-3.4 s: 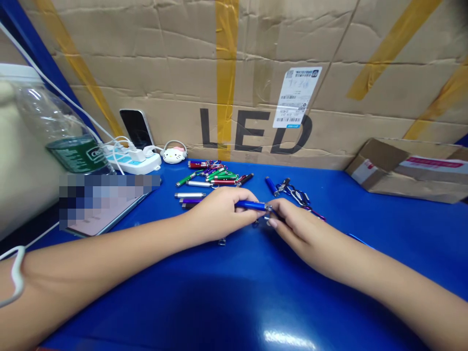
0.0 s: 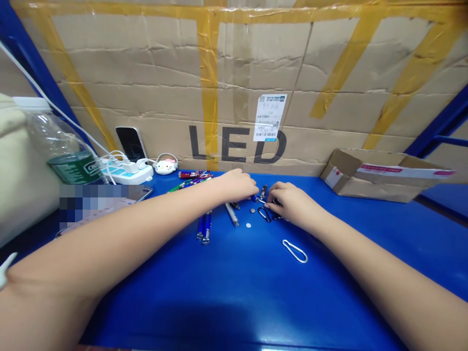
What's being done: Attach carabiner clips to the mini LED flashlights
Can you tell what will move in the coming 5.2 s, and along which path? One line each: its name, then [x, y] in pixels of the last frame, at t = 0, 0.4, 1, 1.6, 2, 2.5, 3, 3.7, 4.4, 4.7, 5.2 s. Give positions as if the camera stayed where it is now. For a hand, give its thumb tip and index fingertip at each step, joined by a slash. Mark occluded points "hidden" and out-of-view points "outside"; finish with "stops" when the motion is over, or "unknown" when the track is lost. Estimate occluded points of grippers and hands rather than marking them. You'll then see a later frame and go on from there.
blue mini flashlight: [254, 194] [238, 189] [226, 200] [232, 203] [237, 215] [236, 215] [236, 214] [202, 178] hidden hidden hidden
blue carabiner clip: [265, 200] [261, 197] [246, 208] [253, 211] [256, 208] [258, 206] [257, 204] hidden hidden hidden hidden
left hand: [249, 195]/[248, 197] [245, 193]/[239, 198] [238, 204]/[232, 213] [242, 208]/[241, 208] [249, 217]/[249, 224] [243, 219]/[249, 217] [246, 214]/[253, 212] [206, 180]/[212, 175] [215, 189]/[220, 189] [216, 192]/[219, 193] [223, 201]/[227, 201]
right hand: [267, 203]/[269, 204] [266, 199]/[267, 201] [249, 212]/[252, 209] [254, 220]/[261, 225] [257, 216]/[264, 221] [259, 216]/[264, 221] [255, 211]/[260, 222] [287, 192]/[284, 195] [279, 201]/[283, 203] [283, 193]/[283, 199] [275, 207]/[279, 212]

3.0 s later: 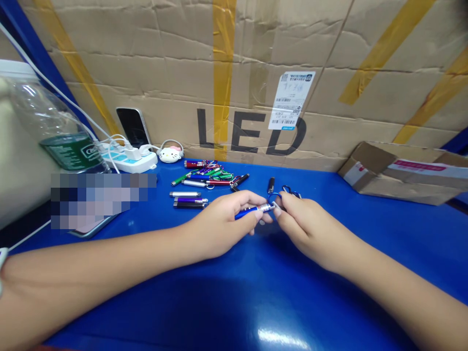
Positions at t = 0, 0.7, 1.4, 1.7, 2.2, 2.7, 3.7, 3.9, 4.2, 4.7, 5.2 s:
blue mini flashlight: [252, 212] [211, 168] hidden hidden hidden hidden hidden hidden hidden hidden hidden
blue carabiner clip: hidden hidden hidden hidden [290, 207] [293, 198] [259, 210] [250, 222] [237, 205] [234, 203] [246, 197]
left hand: [265, 213]/[271, 209] [216, 171]/[222, 165] [227, 181]/[231, 181] [227, 184]/[230, 185] [235, 195]/[239, 196] [236, 198]/[239, 200] [242, 223]/[251, 204] [239, 227]/[239, 227] [226, 208]/[230, 207] [230, 210]/[230, 207] [195, 178]/[174, 192]
right hand: [274, 208]/[279, 221] [306, 188]/[301, 191] [294, 197]/[299, 200] [300, 188]/[299, 195] [290, 204]/[294, 209] [296, 194]/[299, 201] [263, 214]/[263, 214] [250, 217]/[247, 224] [237, 210]/[235, 212] [237, 212]/[241, 219] [239, 206]/[254, 221]

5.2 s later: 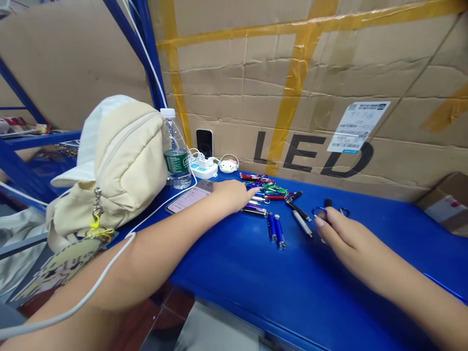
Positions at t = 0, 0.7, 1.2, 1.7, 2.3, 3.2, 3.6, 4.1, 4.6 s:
blue mini flashlight: [279, 230] [279, 230] [279, 230] [292, 239] [302, 222] [262, 179] hidden hidden hidden
blue carabiner clip: [320, 213] [320, 216] [311, 226] [306, 235] [320, 221] hidden hidden hidden hidden
blue mini flashlight: [272, 227] [272, 227] [272, 227] [272, 227] [272, 227] [272, 227] [272, 227] [266, 229] [289, 217]
blue carabiner clip: [446, 274] [446, 274] [446, 274] [446, 274] [446, 274] [446, 274] [435, 278] [356, 230] [322, 235]
left hand: [264, 188]/[239, 198] [265, 204]/[264, 205] [276, 228]/[284, 233] [286, 240]/[285, 236] [297, 227]/[297, 221] [258, 182]/[261, 177] [256, 199]/[261, 202] [269, 236]/[270, 234] [307, 229]/[300, 228]
right hand: [313, 219]/[327, 235] [312, 221]/[321, 235] [306, 233]/[310, 244] [307, 240]/[311, 253] [320, 227]/[328, 240] [377, 230]/[370, 232] [445, 277]/[435, 284] [346, 235]/[345, 238] [312, 245]/[301, 225]

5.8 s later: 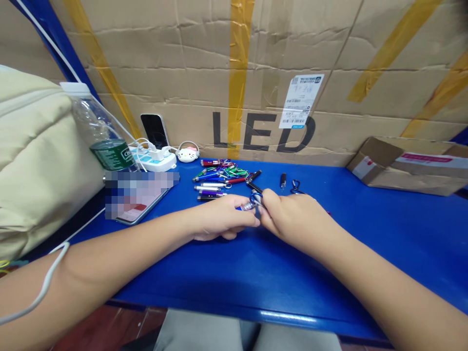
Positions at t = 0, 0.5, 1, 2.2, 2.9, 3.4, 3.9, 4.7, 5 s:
blue mini flashlight: [246, 207] [224, 171] hidden hidden hidden hidden hidden hidden hidden
silver carabiner clip: [330, 239] [330, 239] [329, 239] [267, 214] [262, 211] [254, 204] [256, 207] [262, 193] hidden
silver mini flashlight: [209, 188] [209, 188] [209, 188] [223, 201] [222, 202] [236, 196] [242, 196] [244, 193] [207, 166]
purple mini flashlight: [211, 193] [211, 193] [211, 193] [230, 207] stops
black mini flashlight: [210, 198] [210, 198] [210, 198] [210, 214] stops
left hand: [265, 225]/[253, 217] [233, 168]/[227, 176] [210, 170]/[212, 167] [226, 208]/[223, 202] [227, 209]/[226, 203] [250, 197]/[240, 207] [255, 199]/[244, 209] [258, 191]/[255, 200] [216, 167]/[216, 168]
right hand: [261, 208]/[267, 207] [277, 191]/[281, 197] [325, 238]/[327, 242] [265, 215]/[262, 212] [269, 214]/[265, 216] [261, 207]/[254, 204] [255, 212]/[262, 212] [263, 201]/[266, 202] [293, 186]/[292, 183]

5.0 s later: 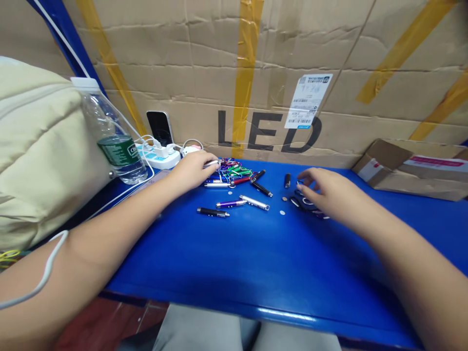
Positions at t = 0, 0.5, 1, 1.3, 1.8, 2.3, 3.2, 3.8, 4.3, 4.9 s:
silver carabiner clip: hidden [310, 200] [280, 209] [269, 212] [265, 192] [279, 182] [313, 163] [272, 196] [278, 193] [279, 192]
left hand: [220, 165]/[220, 166] [220, 172]/[220, 169] [256, 207]/[262, 199] [265, 210]/[264, 206] [261, 190]/[257, 195] [219, 188]/[220, 187] [228, 179]/[224, 179] [270, 195]/[261, 202] [257, 206]/[260, 205] [265, 201]/[268, 200]
right hand: [298, 186]/[296, 182] [312, 203]/[311, 205] [277, 204]/[276, 207] [265, 210]/[265, 213] [265, 201]/[267, 203] [275, 188]/[287, 201] [309, 167]/[306, 180] [269, 202]/[273, 209] [277, 200]/[282, 208] [284, 195]/[285, 204]

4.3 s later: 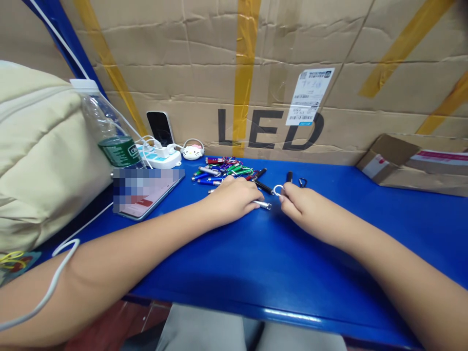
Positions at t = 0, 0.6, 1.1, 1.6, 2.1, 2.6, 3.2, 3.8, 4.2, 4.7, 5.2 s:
silver mini flashlight: [258, 204] [262, 196] [262, 196] [264, 195] [259, 188] [219, 169] hidden hidden hidden hidden hidden
black mini flashlight: [264, 187] [264, 187] [264, 187] [264, 187] [264, 187] [264, 187] [266, 189] [260, 176] [258, 185] [261, 190] [254, 174]
black carabiner clip: [298, 201] [298, 201] [298, 201] [298, 201] [298, 201] [298, 201] [294, 195] [278, 186] [275, 194] [280, 184] [271, 178]
left hand: [258, 205]/[262, 204] [266, 200]/[269, 199] [267, 197]/[273, 196] [269, 196]/[276, 198] [265, 187]/[272, 187] [221, 169]/[224, 165] [266, 194]/[272, 186] [276, 177]/[269, 185] [275, 185]/[259, 195] [274, 192]/[268, 197] [266, 178]/[266, 176]
right hand: [279, 198]/[284, 207] [286, 193]/[287, 202] [286, 189]/[285, 197] [285, 187]/[283, 195] [283, 187]/[283, 198] [308, 192]/[307, 196] [298, 197]/[299, 202] [287, 191]/[283, 192] [273, 199]/[274, 196] [281, 192]/[286, 192] [278, 188]/[280, 188]

